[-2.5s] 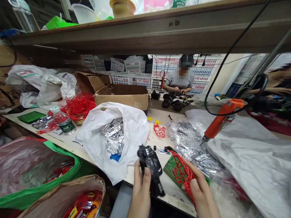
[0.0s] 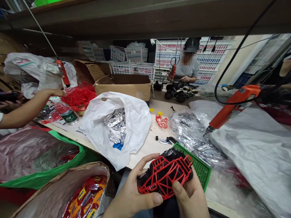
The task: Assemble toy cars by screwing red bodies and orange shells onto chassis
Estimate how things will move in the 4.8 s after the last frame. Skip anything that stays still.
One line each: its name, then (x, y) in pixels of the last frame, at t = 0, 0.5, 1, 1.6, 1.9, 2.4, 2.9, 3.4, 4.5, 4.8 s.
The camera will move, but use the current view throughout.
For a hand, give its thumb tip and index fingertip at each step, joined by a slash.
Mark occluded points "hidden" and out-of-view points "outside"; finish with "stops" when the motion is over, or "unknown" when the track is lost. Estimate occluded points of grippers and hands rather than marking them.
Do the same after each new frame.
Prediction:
black toy car body: (164, 173) (169, 181) (170, 181) (168, 177) (167, 178) (160, 153) (155, 152) (159, 157) (149, 153) (149, 155)
red plastic roll cage: (165, 175) (167, 183) (169, 182) (167, 178) (166, 178) (159, 154) (154, 153) (157, 158) (146, 156) (142, 157)
chrome side panel: hidden hidden hidden hidden hidden hidden hidden (173, 150) (158, 155) (156, 159)
left hand: (161, 197)/(158, 156) (163, 186)/(161, 158) (169, 183)/(164, 157) (166, 174)/(161, 154) (163, 172)/(160, 155) (161, 152)/(153, 141) (152, 147)/(152, 141) (152, 148)/(154, 141) (156, 155)/(140, 144) (150, 159)/(137, 144)
right hand: (173, 179)/(174, 156) (171, 180)/(171, 156) (172, 167)/(172, 152) (175, 166)/(176, 150) (172, 165)/(174, 152) (181, 122)/(178, 126) (182, 123)/(183, 123) (178, 150)/(175, 148) (162, 171)/(160, 157) (161, 170)/(157, 164)

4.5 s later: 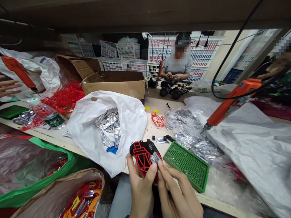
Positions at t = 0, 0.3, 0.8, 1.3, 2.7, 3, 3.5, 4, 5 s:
black toy car body: (146, 156) (146, 158) (149, 160) (154, 166) (166, 168) stops
red plastic roll cage: (143, 160) (139, 161) (138, 162) (144, 165) (158, 166) stops
chrome side panel: (156, 159) (153, 163) (150, 165) (151, 167) (166, 167) stops
orange electric screwdriver: (231, 104) (231, 104) (231, 104) (231, 104) (261, 157) (240, 158) (224, 149) (226, 148) (233, 127)
left hand: (153, 159)/(136, 147) (147, 164)/(133, 147) (150, 165)/(136, 146) (152, 158)/(151, 151) (168, 156)/(149, 143) (169, 157)/(149, 143) (170, 158)/(151, 142) (169, 156)/(151, 143) (170, 158)/(151, 143)
right hand: (161, 175)/(158, 162) (160, 174)/(155, 170) (161, 177)/(153, 168) (237, 123)/(232, 121) (251, 144)/(251, 140) (270, 152)/(252, 140) (235, 140)/(225, 136) (222, 138)/(222, 138) (214, 130)/(210, 124)

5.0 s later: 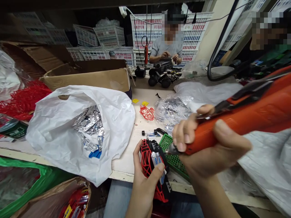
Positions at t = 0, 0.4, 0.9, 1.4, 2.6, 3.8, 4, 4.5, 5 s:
black toy car body: (156, 168) (156, 166) (156, 165) (155, 165) (151, 167) (181, 196) (181, 196) (181, 196) (145, 168)
red plastic roll cage: (148, 168) (147, 166) (147, 165) (146, 165) (143, 166) (180, 203) (180, 203) (180, 203) (137, 169)
chrome side panel: (158, 165) (155, 164) (155, 163) (155, 164) (152, 167) hidden hidden hidden (146, 169)
orange electric screwdriver: (236, 118) (247, 136) (242, 134) (241, 163) (241, 156) (244, 153) (242, 153) (239, 151) (240, 182)
left hand: (160, 157)/(140, 140) (158, 154)/(135, 140) (156, 153)/(136, 139) (155, 153)/(134, 140) (153, 160)/(134, 142) (179, 208)/(175, 161) (177, 209)/(174, 164) (179, 209)/(176, 165) (148, 162)/(144, 154)
right hand: (208, 123)/(203, 115) (213, 137)/(212, 131) (203, 135)/(206, 130) unknown

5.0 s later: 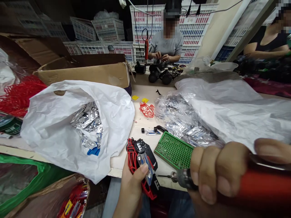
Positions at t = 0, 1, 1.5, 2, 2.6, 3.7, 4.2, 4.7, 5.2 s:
black toy car body: (144, 167) (138, 167) (20, 210) (63, 183) (133, 171) (133, 164) (135, 166) (143, 164) (145, 162)
red plastic roll cage: (135, 168) (130, 170) outside (61, 189) (133, 183) (131, 175) (133, 177) (141, 175) (145, 173)
chrome side panel: (145, 167) (141, 165) (32, 210) (84, 179) hidden hidden hidden hidden hidden
chrome side panel: hidden hidden hidden (107, 134) (138, 169) (137, 167) (139, 167) (145, 166) (147, 164)
orange electric screwdriver: (248, 185) (213, 146) (202, 100) (202, 100) (202, 100) (202, 100) (202, 100) (202, 100) (240, 120)
left hand: (147, 160)/(143, 152) (139, 159)/(132, 145) (31, 198)/(12, 190) (64, 188)/(48, 180) (148, 189)/(126, 144) (134, 175)/(127, 157) (137, 178)/(129, 161) (137, 166)/(130, 167) (138, 163)/(133, 164)
right hand: outside/(267, 153) (223, 141)/(199, 125) (100, 140)/(101, 135) (110, 138)/(110, 135) (150, 175)/(139, 170) (153, 174)/(140, 165) (154, 172)/(143, 166) (200, 117)/(187, 112) (212, 127)/(210, 120)

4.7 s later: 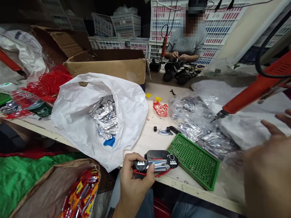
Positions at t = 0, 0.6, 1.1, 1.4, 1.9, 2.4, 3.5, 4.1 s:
orange electric screwdriver: (255, 90) outside (282, 148) (278, 148) (263, 159) (233, 157) (215, 145) (214, 145)
left hand: (149, 163)/(143, 163) (151, 160)/(146, 160) (150, 160)/(146, 160) (150, 159)/(146, 160) (151, 160)/(147, 162) (151, 160)/(147, 162) (149, 158)/(150, 158) (156, 163)/(158, 159)
right hand: (231, 124)/(211, 116) (248, 136)/(242, 128) (228, 144)/(230, 142) (226, 144)/(229, 142) (224, 146)/(229, 143) (267, 143)/(242, 137) (220, 133)/(212, 126) (215, 124)/(209, 127)

